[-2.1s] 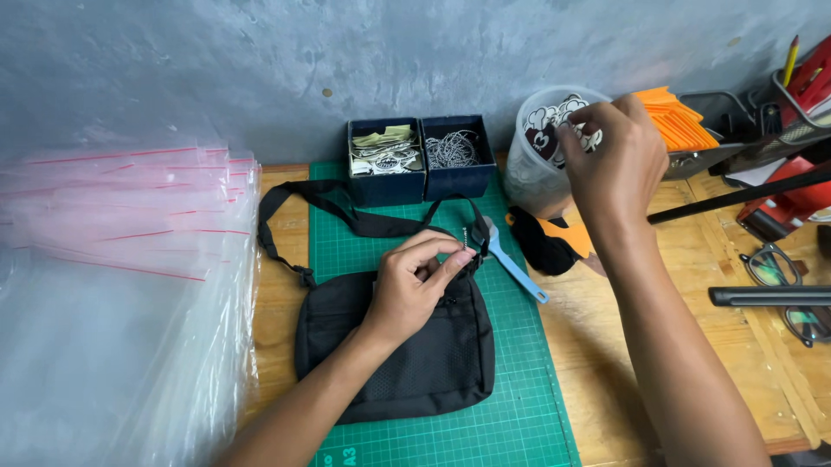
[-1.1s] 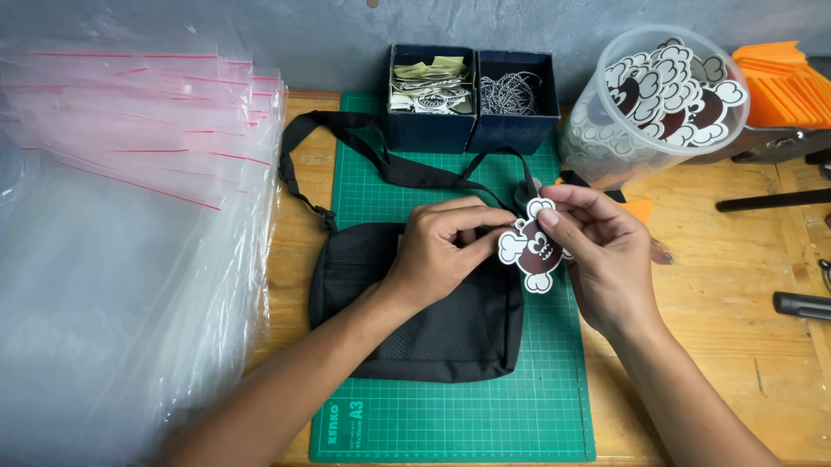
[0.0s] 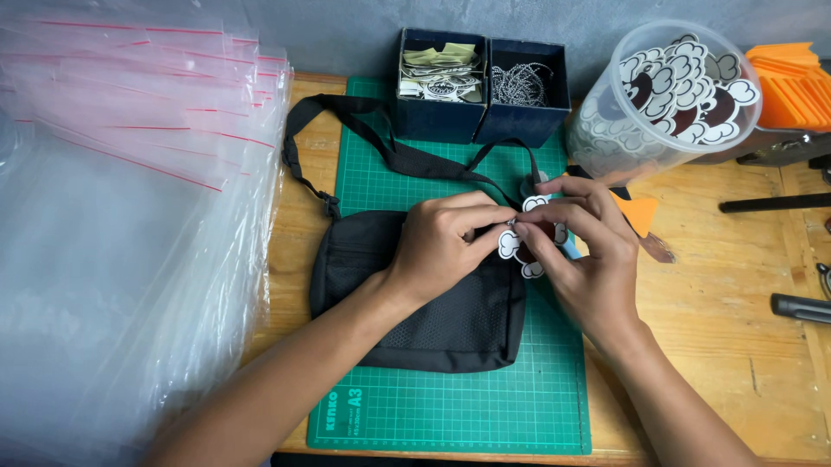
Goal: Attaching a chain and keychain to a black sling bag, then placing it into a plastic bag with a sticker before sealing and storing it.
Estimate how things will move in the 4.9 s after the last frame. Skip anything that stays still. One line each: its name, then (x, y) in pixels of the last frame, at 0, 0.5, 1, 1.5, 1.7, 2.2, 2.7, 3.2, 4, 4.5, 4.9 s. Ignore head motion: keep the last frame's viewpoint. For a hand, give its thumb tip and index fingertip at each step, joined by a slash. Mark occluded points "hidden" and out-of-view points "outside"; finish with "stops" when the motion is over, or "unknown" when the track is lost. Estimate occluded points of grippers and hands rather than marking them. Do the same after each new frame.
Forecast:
skull and crossbones keychain: (534, 240) (534, 249) (511, 268) (510, 272) (516, 267) (512, 269) (502, 269) (502, 268) (510, 263) stops
small metal ball chain: (514, 223) (521, 209) (509, 229) (519, 232) (526, 226) (528, 233) (509, 237) (504, 231) (509, 224) stops
left hand: (506, 222)/(521, 215) (502, 202)/(515, 195) (508, 229)/(517, 227) (518, 239)/(524, 233) (511, 221)/(527, 223) (525, 229)/(537, 215) (507, 242)/(497, 240) (504, 233)/(496, 238) (512, 223)/(519, 220) (503, 225)/(513, 222) (509, 226)/(515, 219)
right hand: (524, 218)/(526, 215) (540, 217)/(544, 217) (516, 227)/(519, 224) (532, 222)/(531, 231) (544, 220)/(540, 231) (536, 211)/(533, 224) (519, 221)/(520, 229) (508, 226)/(514, 233) (514, 217)/(521, 220) (508, 223)/(533, 217) (509, 221)/(536, 220)

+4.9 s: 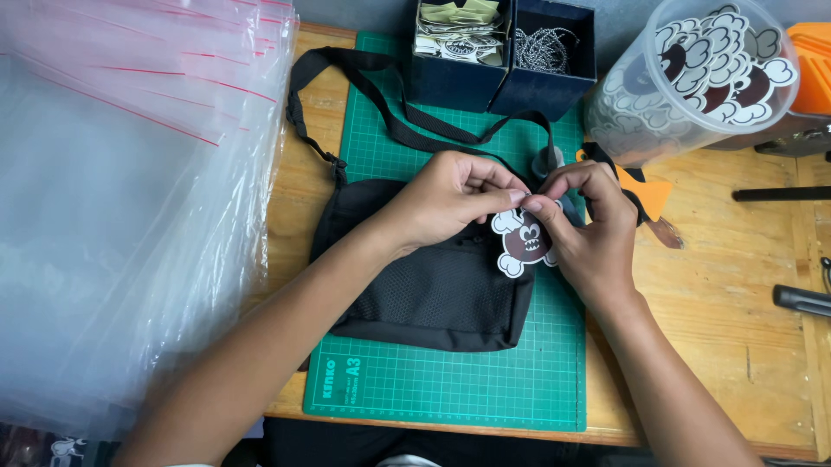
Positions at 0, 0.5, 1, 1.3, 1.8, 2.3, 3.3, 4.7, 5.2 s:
skull and crossbones keychain: (526, 241) (531, 230) (530, 231) (525, 229) (531, 236) (532, 239) (529, 237) (541, 216) (531, 215)
left hand: (523, 201)/(528, 194) (521, 188)/(527, 182) (524, 189)/(528, 181) (516, 184)/(523, 183) (520, 186)/(531, 176) (515, 182)/(533, 173) (522, 193)/(527, 170) (513, 202)/(524, 191) (511, 191)/(504, 197)
right hand: (523, 194)/(550, 195) (530, 185)/(531, 183) (526, 187)/(529, 189) (520, 189)/(525, 185) (527, 190)/(533, 191) (528, 196)/(533, 194) (528, 189)/(532, 193) (531, 192)/(535, 195) (521, 197)/(527, 200)

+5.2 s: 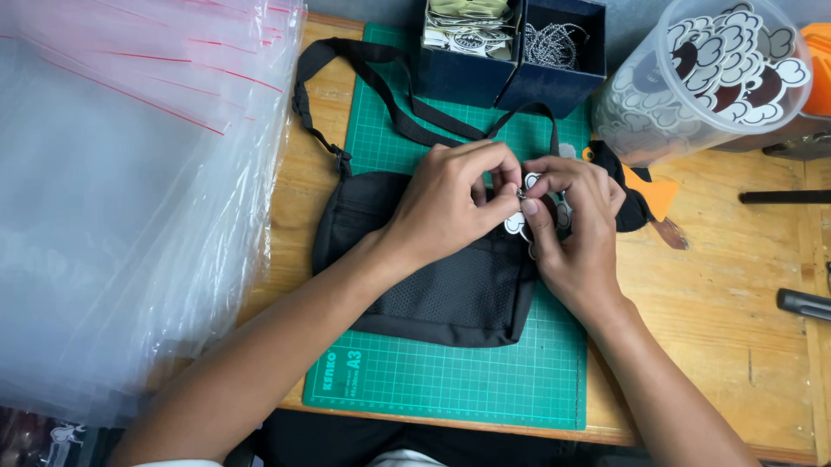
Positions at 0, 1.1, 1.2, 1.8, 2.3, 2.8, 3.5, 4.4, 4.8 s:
skull and crossbones keychain: (536, 211) (528, 238) (526, 238) (526, 237) (525, 237) (552, 231) (497, 241) (497, 258) (497, 258)
small metal ball chain: (522, 195) (527, 196) (523, 198) (525, 194) (523, 198) (554, 199) (519, 214) (515, 230) (515, 230)
black cloth: (625, 193) (625, 193) (625, 193) (625, 193) (625, 193) (625, 193) (625, 193) (622, 182) (456, 168)
left hand: (517, 186)/(510, 192) (505, 203)/(522, 181) (503, 204)/(520, 176) (522, 210)/(530, 190) (516, 185)/(511, 176) (484, 222)/(496, 201) (415, 185)/(419, 173) (389, 139)/(394, 133) (363, 177)/(352, 185)
right hand: (527, 193)/(532, 196) (525, 201)/(535, 186) (521, 204)/(528, 190) (540, 198)/(540, 173) (533, 198)/(533, 184) (564, 190)/(565, 171) (516, 212)/(510, 185) (595, 201)/(614, 168) (473, 168)/(456, 153)

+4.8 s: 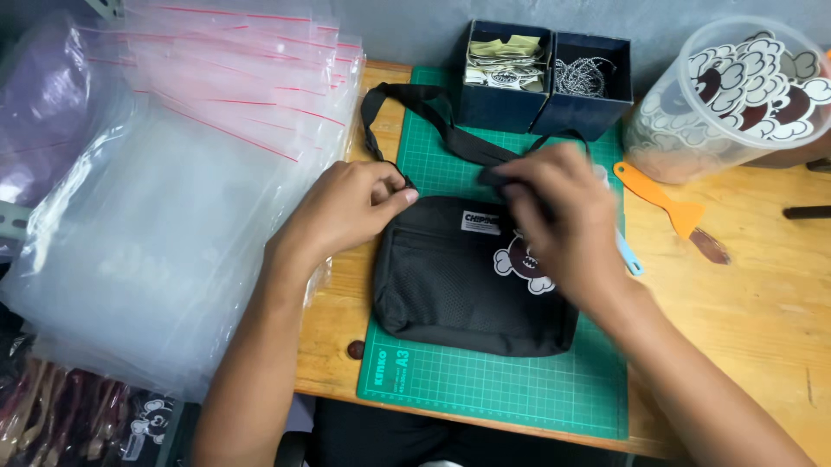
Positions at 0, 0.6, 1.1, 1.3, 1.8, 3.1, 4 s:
black sling bag: (475, 275) (469, 273) (474, 275) (473, 277) (470, 283) (473, 292) (473, 296)
black cloth: (500, 180) (663, 227) (698, 226) stops
left hand: (414, 196)/(404, 203) (416, 196)/(394, 199) (395, 187)/(389, 181) (406, 182)/(391, 163) (443, 200)/(448, 191) (452, 188)/(459, 192) (446, 188)/(434, 186)
right hand: (512, 185)/(497, 172) (709, 210)/(685, 193) (559, 194)/(593, 195) (543, 212)/(552, 161) (546, 223)/(540, 208) (536, 223)/(517, 211) (544, 224)/(527, 217)

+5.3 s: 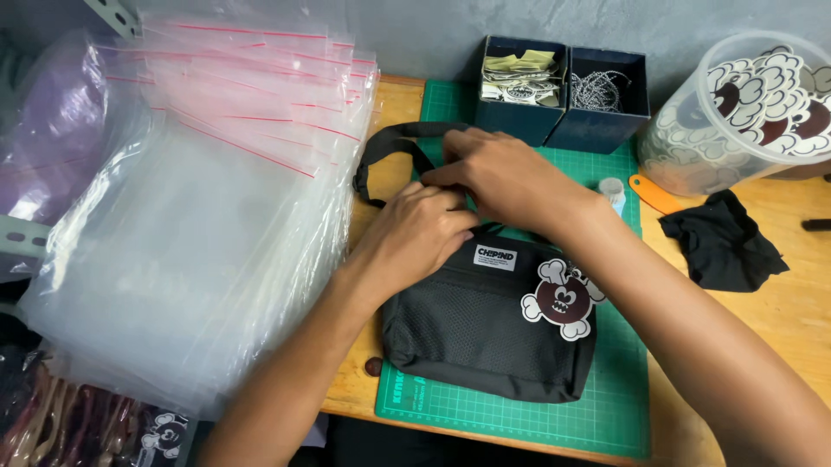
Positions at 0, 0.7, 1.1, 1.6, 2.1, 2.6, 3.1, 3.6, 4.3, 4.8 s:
black sling bag: (491, 314) (490, 315) (490, 315) (480, 310) (474, 305) (473, 306) (472, 305) (473, 305) (470, 306) (486, 286)
left hand: (467, 231)/(470, 231) (472, 250)/(476, 244) (471, 247)/(468, 242) (434, 221)/(432, 208) (425, 199)/(439, 166) (401, 188)/(411, 177) (431, 189)/(436, 178) (437, 183)/(435, 177) (418, 165)/(415, 166) (310, 120)/(311, 137)
right hand: (462, 187)/(435, 190) (493, 189)/(462, 167) (494, 185)/(484, 186) (517, 194)/(522, 188) (525, 199)/(524, 191) (527, 200)/(527, 193) (525, 181)/(523, 175) (527, 183)/(522, 171) (487, 172)/(482, 140) (552, 239)/(559, 199)

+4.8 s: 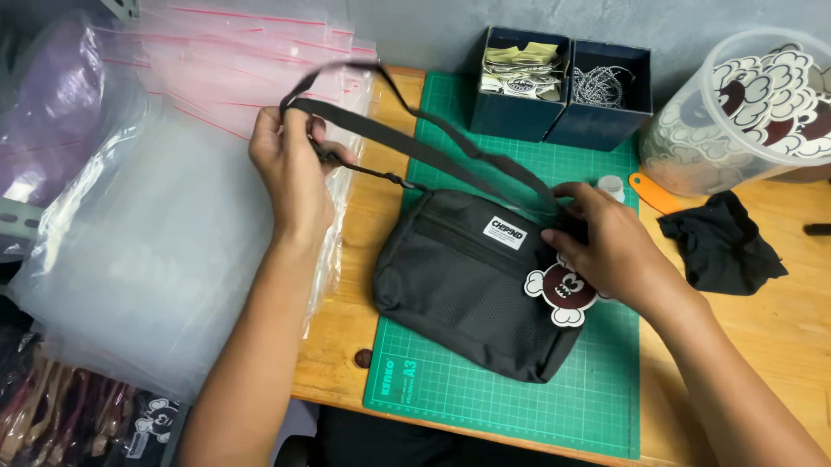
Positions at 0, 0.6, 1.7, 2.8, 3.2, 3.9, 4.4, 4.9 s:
black sling bag: (478, 283) (470, 295) (468, 270) (490, 298) (490, 292) (493, 290) (494, 320) (492, 318)
left hand: (303, 109)/(303, 127) (302, 139)/(286, 133) (304, 138)/(290, 154) (340, 113)/(340, 154) (321, 123)/(328, 127) (420, 158)/(407, 105) (473, 224)/(491, 211) (445, 216)/(467, 214)
right hand: (547, 237)/(556, 196) (586, 222)/(551, 216) (659, 162)/(623, 198) (621, 216)/(609, 216) (585, 236)/(569, 211) (575, 237)/(552, 221) (552, 250)/(528, 241) (552, 253)/(527, 239)

